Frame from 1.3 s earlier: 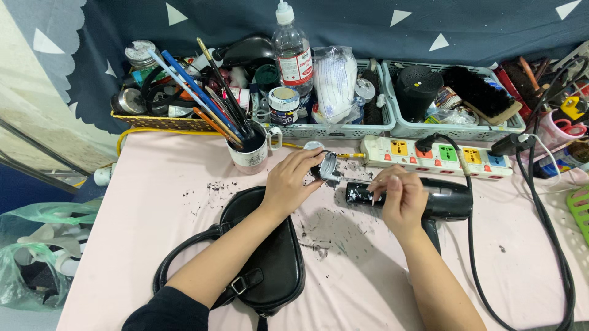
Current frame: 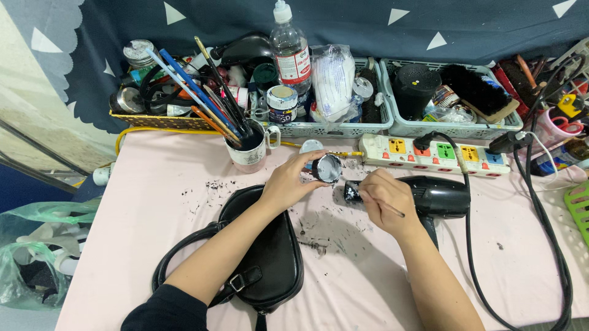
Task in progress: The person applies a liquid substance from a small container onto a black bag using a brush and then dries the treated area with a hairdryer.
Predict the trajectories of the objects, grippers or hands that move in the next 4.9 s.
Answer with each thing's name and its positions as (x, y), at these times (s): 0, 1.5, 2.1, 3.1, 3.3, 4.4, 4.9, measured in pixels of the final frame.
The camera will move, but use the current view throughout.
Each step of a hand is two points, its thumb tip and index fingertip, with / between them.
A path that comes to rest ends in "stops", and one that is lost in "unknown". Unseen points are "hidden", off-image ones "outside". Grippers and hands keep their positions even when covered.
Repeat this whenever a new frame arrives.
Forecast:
small open jar of pale blue paint: (327, 168) (325, 171) (321, 185) (324, 181) stops
thin clear-handled paintbrush: (375, 198) (395, 166) (403, 161) (396, 157) (379, 165) (435, 174) (388, 197)
black leather handbag: (258, 249) (258, 249) (258, 249) (258, 249) (263, 242) (285, 231) (293, 232)
left hand: (326, 187)/(321, 152) (328, 191)/(320, 157) (321, 205)/(316, 169) (223, 194)/(217, 184) (223, 218)/(216, 224) (263, 203)/(257, 177) (270, 215)/(262, 183)
right hand: (362, 184)/(367, 189) (425, 152)/(417, 162) (426, 144)/(419, 158) (415, 142)/(409, 154) (384, 155)/(378, 161) (412, 159)/(414, 159) (376, 188)/(381, 189)

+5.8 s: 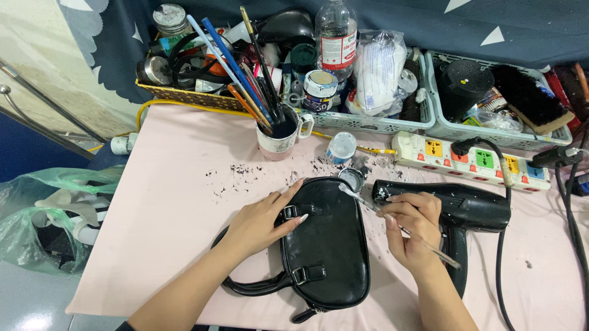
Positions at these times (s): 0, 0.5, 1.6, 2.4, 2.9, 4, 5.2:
thin clear-handled paintbrush: (400, 227) (401, 224) (407, 223) (415, 225) (407, 222) (394, 224) (402, 220)
right hand: (385, 209)/(390, 215) (384, 209)/(389, 217) (392, 206)/(396, 213) (398, 206)/(404, 211) (388, 206)/(393, 213) (377, 206)/(382, 210) (383, 207)/(387, 211)

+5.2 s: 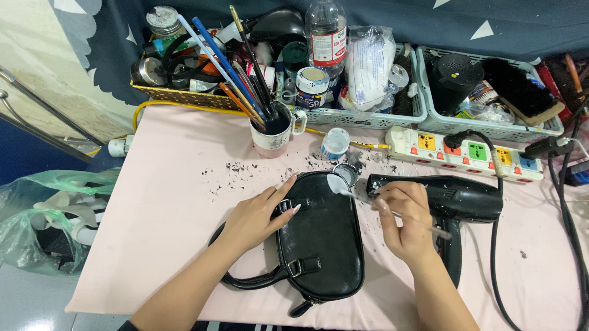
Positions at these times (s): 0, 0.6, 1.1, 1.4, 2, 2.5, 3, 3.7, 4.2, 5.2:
thin clear-handled paintbrush: (394, 213) (408, 217) (401, 229) (400, 226) (410, 230) (415, 231) (429, 224) (389, 238) (386, 237) (398, 236)
black leather handbag: (315, 236) (316, 236) (314, 234) (314, 232) (312, 231) (312, 231) (310, 226) stops
left hand: (294, 213)/(294, 174) (294, 212)/(293, 173) (291, 211)/(290, 171) (291, 210)/(289, 172) (290, 210)/(288, 170) (288, 210)/(288, 171) (285, 206)/(283, 168) stops
right hand: (376, 201)/(379, 204) (395, 201)/(401, 208) (386, 210)/(394, 218) (389, 211)/(397, 219) (395, 209)/(402, 221) (398, 210)/(404, 220) (420, 204)/(421, 212) (378, 222)/(383, 227) (375, 223)/(380, 227) (391, 218)/(397, 227)

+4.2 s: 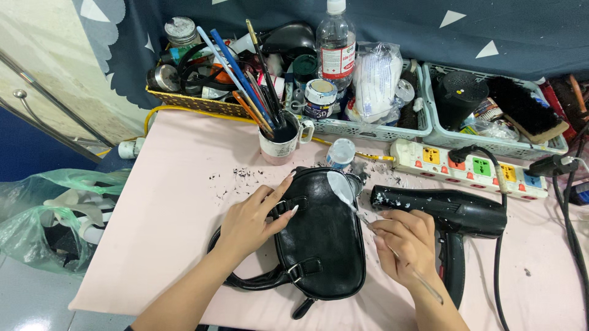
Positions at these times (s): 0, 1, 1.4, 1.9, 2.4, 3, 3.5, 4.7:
thin clear-handled paintbrush: (391, 247) (404, 247) (417, 251) (420, 250) (396, 221) (398, 214) (406, 218) (416, 221)
right hand: (381, 233)/(386, 237) (397, 229)/(403, 237) (401, 225)/(408, 233) (407, 227)/(412, 234) (377, 202)/(384, 205) (379, 194)/(386, 202) (389, 197)/(395, 206) (402, 194)/(407, 206)

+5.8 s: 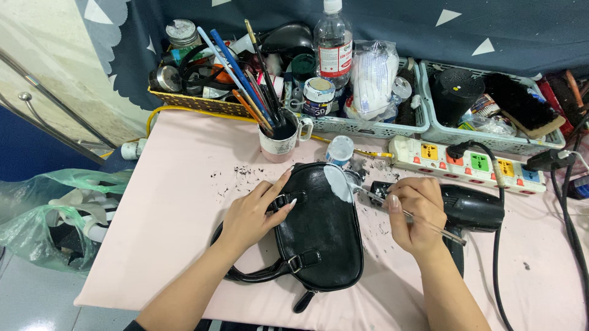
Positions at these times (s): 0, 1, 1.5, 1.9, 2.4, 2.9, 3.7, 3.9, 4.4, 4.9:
thin clear-handled paintbrush: (407, 214) (419, 230) (448, 217) (428, 184) (409, 202) (375, 226) (375, 227) (381, 231) (387, 233) (393, 232)
right hand: (391, 191)/(397, 204) (401, 205)/(408, 218) (444, 204)/(439, 201) (442, 178)/(437, 181) (411, 196)/(422, 200) (355, 209)/(368, 211) (359, 210)/(366, 214) (361, 212)/(366, 216) (368, 210)/(372, 216) (373, 214)/(378, 218)

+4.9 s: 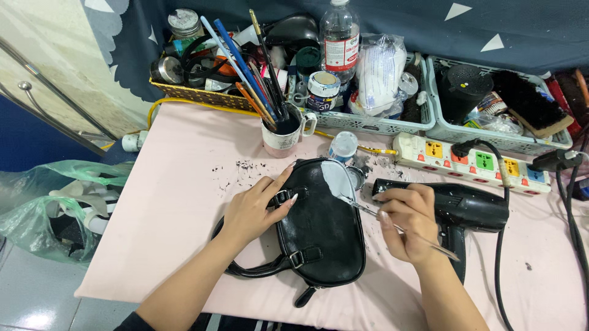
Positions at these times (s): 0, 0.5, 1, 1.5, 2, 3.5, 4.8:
thin clear-handled paintbrush: (398, 228) (407, 227) (414, 231) (424, 249) (428, 250) (430, 262) (424, 264)
right hand: (378, 210)/(383, 214) (387, 209)/(396, 217) (395, 212)/(403, 218) (405, 224)/(413, 231) (410, 225)/(418, 232) (411, 234)/(416, 244) (406, 236)/(408, 247)

